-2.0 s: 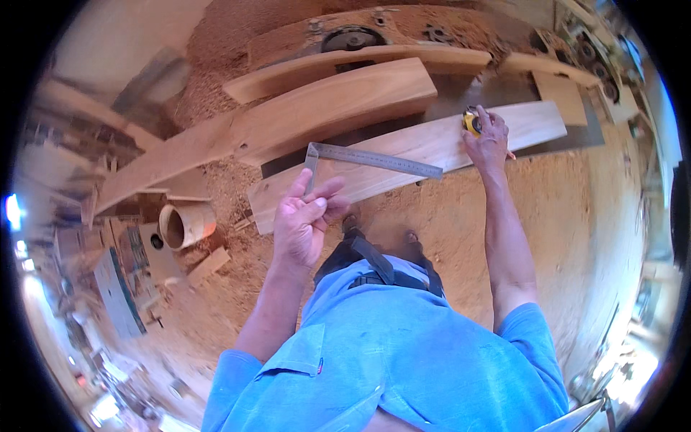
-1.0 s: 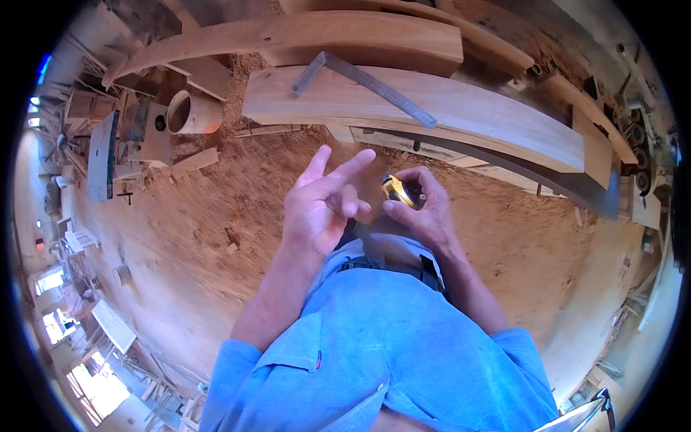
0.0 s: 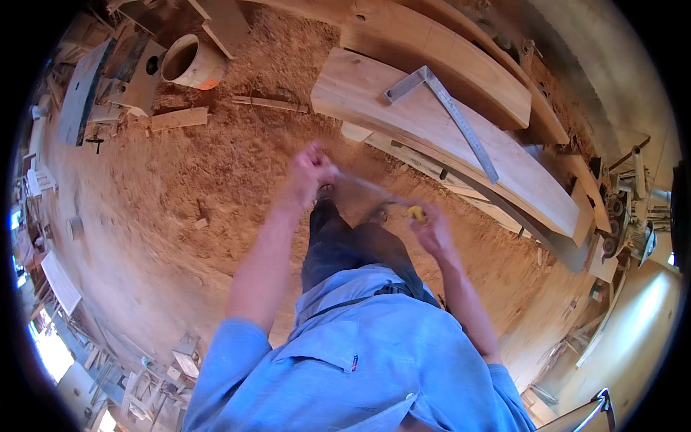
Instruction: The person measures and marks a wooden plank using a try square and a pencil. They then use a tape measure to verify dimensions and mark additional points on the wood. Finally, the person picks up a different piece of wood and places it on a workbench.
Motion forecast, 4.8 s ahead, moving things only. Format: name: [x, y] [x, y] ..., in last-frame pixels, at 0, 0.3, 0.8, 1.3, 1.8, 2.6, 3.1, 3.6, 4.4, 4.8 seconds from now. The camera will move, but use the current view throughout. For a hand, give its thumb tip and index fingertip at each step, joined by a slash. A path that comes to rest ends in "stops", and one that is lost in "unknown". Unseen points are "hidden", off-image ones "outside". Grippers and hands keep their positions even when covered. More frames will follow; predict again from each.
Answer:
yellow tape measure: [418, 214] [451, 202] [457, 190] [459, 181] [458, 175] [454, 177] [440, 187] [430, 253] [482, 245] [530, 225]
left hand: [336, 170]/[329, 143] [308, 120]/[297, 104] [303, 115]/[289, 100] [301, 113]/[290, 98] [300, 112]/[286, 99] [297, 111]/[290, 96] [293, 115]/[285, 102] [374, 216]/[371, 200] [300, 132]/[288, 119] [279, 42]/[269, 42]
right hand: [409, 224]/[412, 203] [445, 211]/[449, 195] [454, 195]/[455, 181] [454, 181]/[461, 180] [452, 171]/[458, 176] [451, 176]/[457, 176] [438, 192]/[439, 187] [429, 256]/[430, 242] [495, 235]/[485, 230] [538, 218]/[541, 217]

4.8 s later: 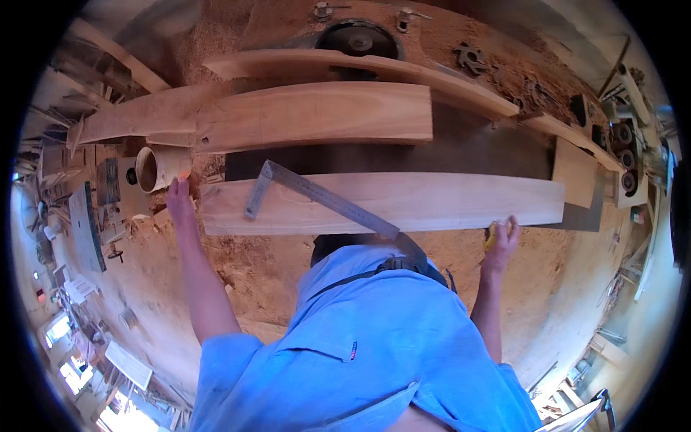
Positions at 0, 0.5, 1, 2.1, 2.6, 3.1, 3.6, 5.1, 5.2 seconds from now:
yellow tape measure: [492, 234] [513, 194] [510, 180] [589, 250] [515, 153] [489, 139] [521, 148] [601, 233] [602, 233]
short thick wooden plank with a knot: [315, 112] [324, 116] [389, 99] [551, 130] [433, 91] [460, 93] [493, 108] [584, 211] [585, 211]
left hand: [180, 177]/[179, 173] [199, 122]/[207, 124] [248, 100]/[254, 99] [267, 131]/[245, 130] [243, 96]/[250, 97] [268, 78]/[272, 81] [282, 70]/[285, 70] [583, 179]/[571, 163] [584, 180]/[572, 162]
right hand: [500, 225]/[509, 217] [512, 176]/[516, 169] [507, 162]/[513, 157] [624, 248]/[614, 224] [517, 135]/[512, 131] [496, 132]/[495, 125] [530, 144]/[530, 136] [610, 228]/[611, 224] [609, 225]/[611, 221]

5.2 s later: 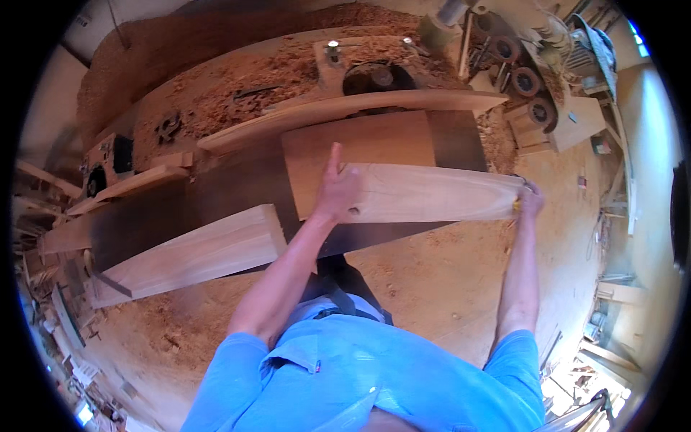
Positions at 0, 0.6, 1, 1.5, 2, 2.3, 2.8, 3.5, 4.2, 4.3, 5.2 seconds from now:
yellow tape measure: [518, 203] [425, 196] [446, 195] stops
left hand: [352, 163]/[336, 145] [225, 178]/[301, 154] [147, 228]/[220, 186] [156, 274]/[232, 266] [303, 380]/[370, 380] [409, 426]/[444, 406] [493, 368]/[502, 381] [552, 303]/[563, 320] [555, 314]/[555, 316] [551, 311]/[559, 317] [546, 336]/[552, 331]
right hand: [521, 190]/[524, 182] [419, 183]/[422, 166] [298, 200]/[300, 180] [243, 313]/[249, 281] [371, 394]/[385, 380] [436, 419]/[450, 410] [490, 392]/[508, 381] [553, 338]/[565, 322] [552, 333]/[567, 321] [552, 333]/[566, 321] [541, 347]/[558, 336]

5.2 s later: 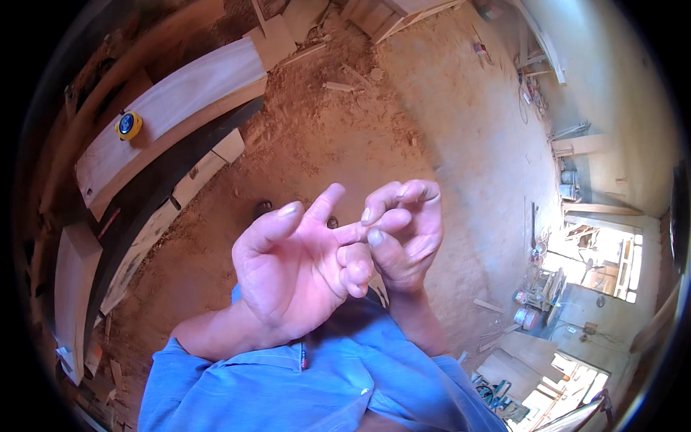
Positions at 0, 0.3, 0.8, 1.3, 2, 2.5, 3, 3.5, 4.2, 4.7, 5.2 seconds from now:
left hand: [287, 204]/[348, 186] [335, 246]/[346, 200] [347, 251]/[343, 215] [349, 260]/[348, 218] [355, 252]/[343, 206] [344, 213]/[373, 192] [336, 199]/[362, 178] [350, 206]/[371, 178] [354, 213]/[352, 183] [359, 208]/[348, 185] [339, 197]/[358, 181]
right hand: [370, 229]/[401, 190] [367, 241]/[403, 200] [362, 256]/[396, 217] [363, 258]/[401, 221] [382, 251]/[421, 186] [395, 234]/[428, 162] [384, 216]/[420, 169] [390, 220]/[425, 174] [395, 221]/[423, 169] [390, 218]/[416, 164] [385, 210]/[421, 158]

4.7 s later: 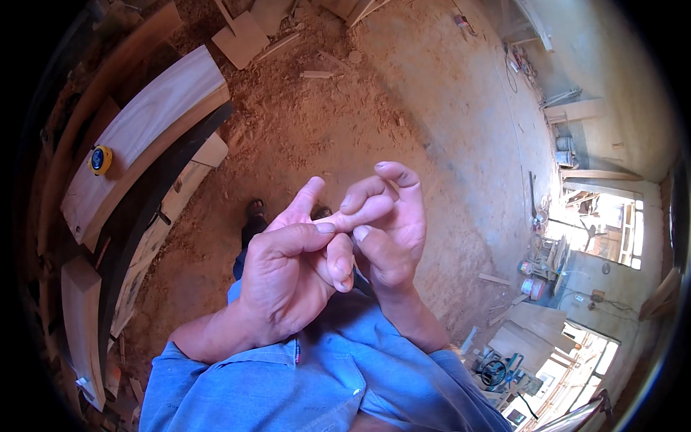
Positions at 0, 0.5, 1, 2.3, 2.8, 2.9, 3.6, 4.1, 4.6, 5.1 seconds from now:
left hand: [320, 224]/[317, 190] [297, 215]/[326, 186] [304, 208]/[336, 179] [443, 213]/[412, 180] [476, 179]/[431, 155] unknown
right hand: [360, 228]/[384, 164] [353, 221]/[389, 156] [356, 215]/[394, 160] [461, 213]/[468, 169] [482, 180]/[485, 146] [483, 165]/[484, 133] [483, 70]/[480, 54] [483, 55]/[482, 48] [480, 54]/[482, 51] [482, 55]/[486, 53]

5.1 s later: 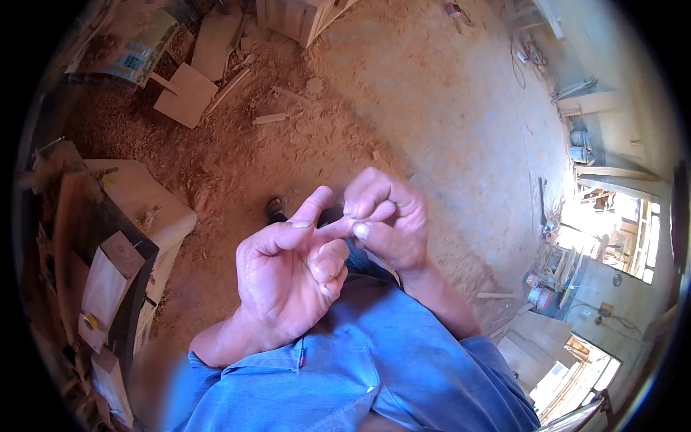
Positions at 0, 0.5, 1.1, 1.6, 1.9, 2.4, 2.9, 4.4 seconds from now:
left hand: [293, 218]/[327, 184] [289, 227]/[322, 198] [295, 232]/[329, 206] [310, 238]/[340, 208] [341, 252]/[345, 208] [370, 250]/[339, 204] [369, 245]/[346, 198] [371, 88]/[370, 93]
right hand: [358, 227]/[366, 221] [351, 232]/[356, 228] [357, 241]/[364, 238] [367, 244]/[370, 239] [382, 234]/[377, 234] [388, 235]/[384, 226] [398, 220]/[396, 207] [473, 126]/[472, 122]

